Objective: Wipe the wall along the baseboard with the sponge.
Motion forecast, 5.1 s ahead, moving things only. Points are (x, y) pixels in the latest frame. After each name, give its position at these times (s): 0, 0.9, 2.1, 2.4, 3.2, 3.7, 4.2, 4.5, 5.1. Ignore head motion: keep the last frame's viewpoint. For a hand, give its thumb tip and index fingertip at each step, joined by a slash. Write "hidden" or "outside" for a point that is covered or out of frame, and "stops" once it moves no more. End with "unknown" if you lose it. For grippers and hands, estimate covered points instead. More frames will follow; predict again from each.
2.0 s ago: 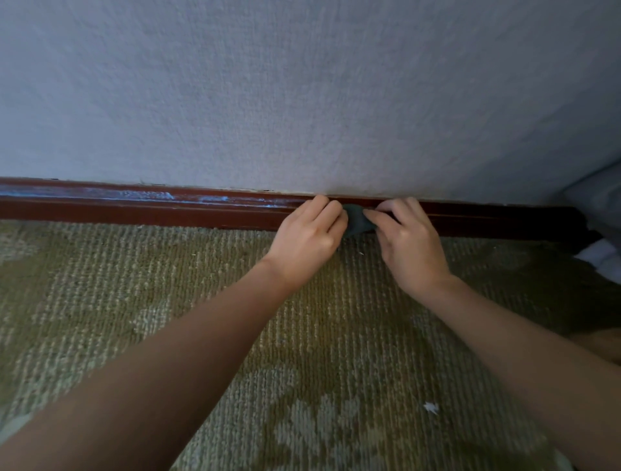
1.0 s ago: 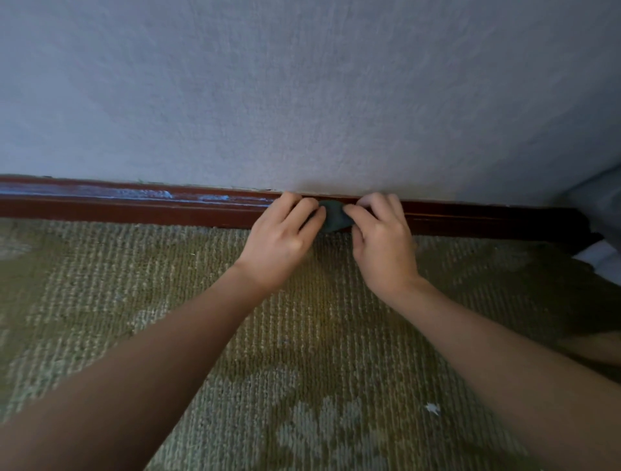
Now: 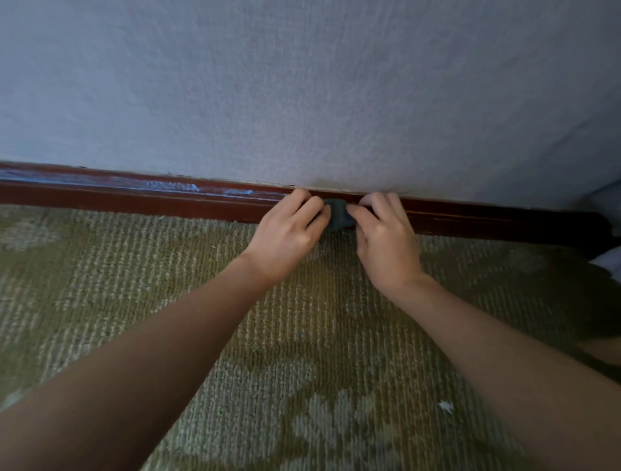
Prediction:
dark green sponge: (338, 215) (329, 212) (324, 213) (339, 215) (316, 217) (327, 214) (358, 216) (347, 214) (305, 209)
left hand: (312, 211)/(317, 206) (301, 211)/(304, 207) (304, 212)/(306, 205) (317, 213)/(318, 207) (286, 215)/(294, 209) (304, 212)/(309, 204) (336, 214)/(337, 210) (318, 212)/(322, 207) (278, 207)/(281, 200)
right hand: (366, 229)/(355, 211) (362, 228)/(350, 208) (356, 229)/(344, 205) (366, 223)/(355, 203) (348, 225)/(336, 206) (357, 231)/(345, 213) (391, 233)/(380, 214) (379, 228)/(365, 209) (335, 222)/(327, 208)

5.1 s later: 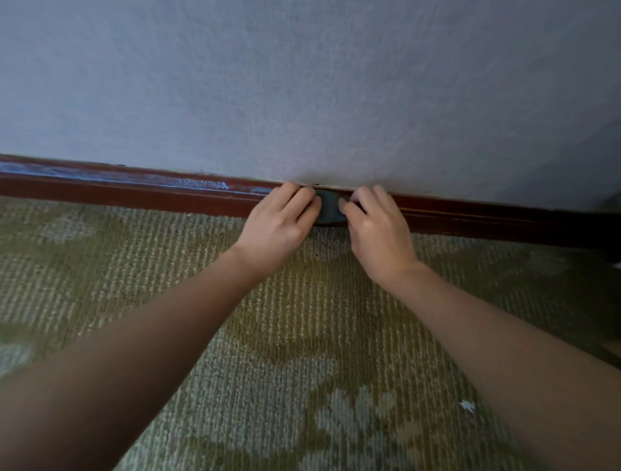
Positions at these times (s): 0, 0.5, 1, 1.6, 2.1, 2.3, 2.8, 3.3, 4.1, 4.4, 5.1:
dark green sponge: (329, 207) (330, 202) (330, 214) (334, 210) (337, 210) (338, 210) (339, 211) (333, 211) (363, 215) (347, 211) (341, 212)
left hand: (304, 204)/(306, 198) (301, 201)/(309, 194) (302, 213)/(309, 206) (311, 210)/(315, 206) (315, 209)/(320, 202) (315, 207)/(320, 202) (313, 209)/(323, 199) (309, 205)/(316, 198) (342, 210)/(344, 207) (326, 204)/(329, 202) (318, 208)/(323, 201)
right hand: (358, 220)/(350, 207) (365, 225)/(348, 199) (360, 236)/(346, 211) (360, 228)/(345, 209) (365, 227)/(354, 205) (367, 228)/(355, 199) (363, 230)/(354, 208) (358, 216)/(348, 202) (387, 216)/(380, 206) (370, 215)/(361, 208) (368, 218)/(355, 202)

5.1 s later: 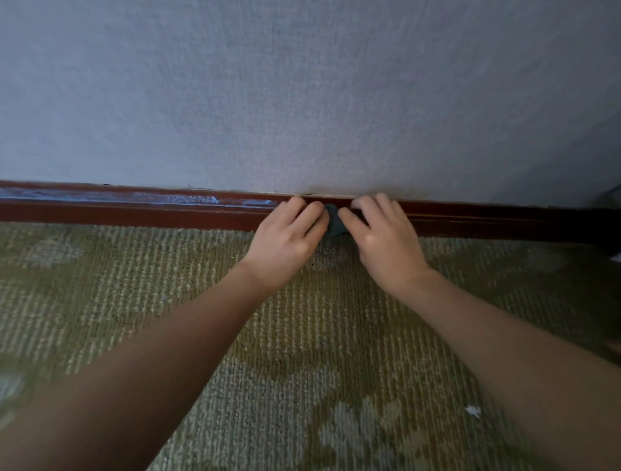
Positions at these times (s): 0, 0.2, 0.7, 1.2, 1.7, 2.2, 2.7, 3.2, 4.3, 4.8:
dark green sponge: (335, 220) (325, 221) (342, 221) (333, 217) (330, 217) (319, 217) (302, 218) (287, 217) (284, 221) (261, 229)
left hand: (312, 218)/(316, 211) (304, 214)/(306, 212) (316, 218)/(322, 210) (315, 208)/(315, 205) (306, 207)/(309, 206) (295, 212)/(300, 208) (278, 212)/(282, 208) (264, 213)/(269, 209) (258, 218)/(264, 213) (223, 230)/(234, 222)
right hand: (363, 225)/(349, 210) (352, 228)/(343, 213) (367, 231)/(358, 218) (361, 225)/(354, 213) (358, 232)/(346, 216) (347, 230)/(336, 217) (329, 227)/(321, 215) (316, 230)/(310, 221) (316, 238)/(305, 220) (308, 246)/(290, 231)

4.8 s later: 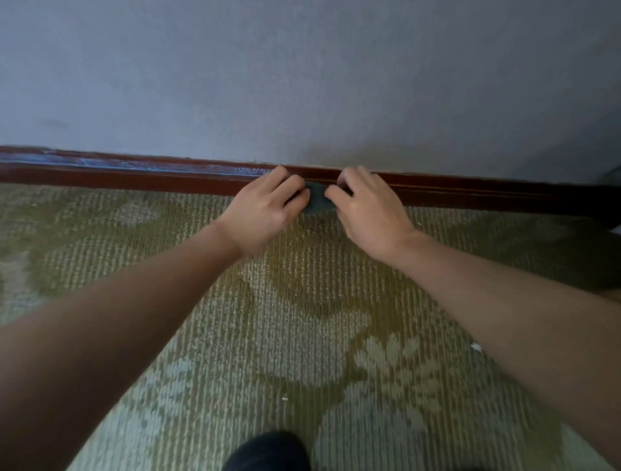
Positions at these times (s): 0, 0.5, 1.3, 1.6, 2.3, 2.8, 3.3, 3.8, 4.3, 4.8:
dark green sponge: (317, 197) (305, 196) (298, 181) (298, 181) (298, 185) (305, 186) (306, 186) (286, 181) (282, 196) (279, 186)
left hand: (289, 197)/(296, 191) (282, 192)/(282, 193) (276, 177)/(280, 173) (274, 176)/(280, 172) (273, 184)/(279, 176) (282, 183)/(286, 177) (283, 183)/(287, 177) (261, 176)/(269, 171) (256, 192)/(263, 188) (258, 180)/(263, 181)
right hand: (354, 212)/(340, 199) (337, 213)/(326, 198) (324, 191)/(313, 175) (321, 193)/(311, 175) (322, 200)/(310, 178) (329, 200)/(318, 178) (332, 197)/(321, 177) (312, 193)/(301, 175) (307, 208)/(295, 189) (305, 193)/(295, 180)

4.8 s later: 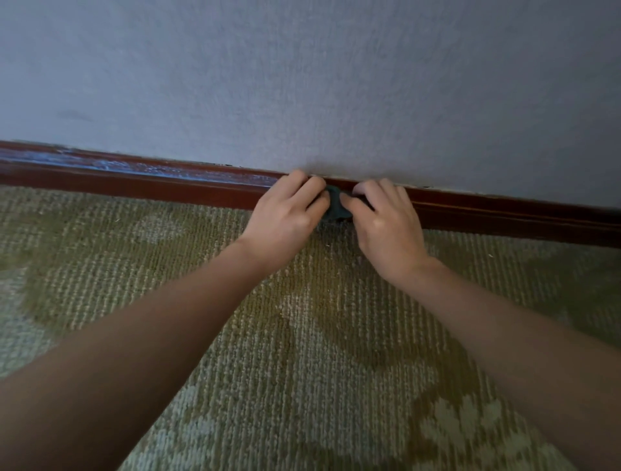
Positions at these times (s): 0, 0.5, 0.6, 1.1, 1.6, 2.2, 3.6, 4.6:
dark green sponge: (335, 204) (344, 201) (351, 204) (312, 200) (334, 204) (336, 203) (318, 193) (332, 202)
left hand: (313, 195)/(316, 198) (322, 190)/(321, 192) (329, 192)/(329, 193) (286, 191)/(288, 186) (310, 194)/(315, 189) (311, 195)/(317, 188) (288, 188)/(294, 184) (306, 195)/(309, 202)
right hand: (363, 214)/(353, 198) (370, 208)/(362, 199) (377, 207)/(370, 200) (339, 215)/(329, 193) (365, 216)/(354, 196) (366, 215)/(355, 196) (346, 203)/(335, 187) (364, 212)/(349, 193)

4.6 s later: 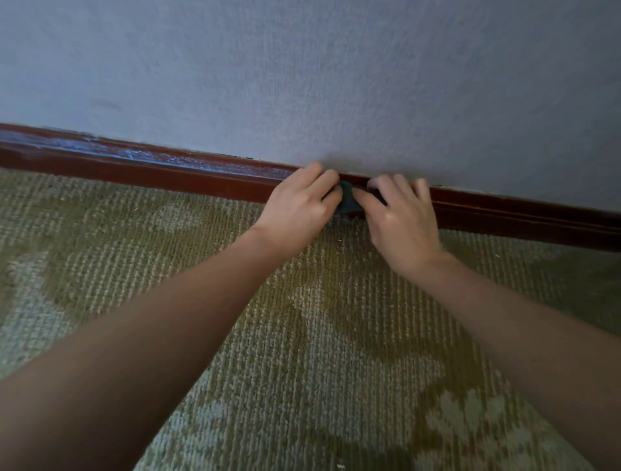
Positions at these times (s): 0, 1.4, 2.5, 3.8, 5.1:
dark green sponge: (347, 197) (314, 194) (324, 194) (288, 183) (279, 189)
left hand: (323, 189)/(325, 197) (295, 183)/(294, 182) (291, 194)/(299, 190) (265, 170)/(259, 178) (255, 182)/(264, 176)
right hand: (377, 208)/(364, 189) (345, 200)/(335, 182) (358, 216)/(347, 187) (319, 205)/(312, 181) (315, 200)/(304, 179)

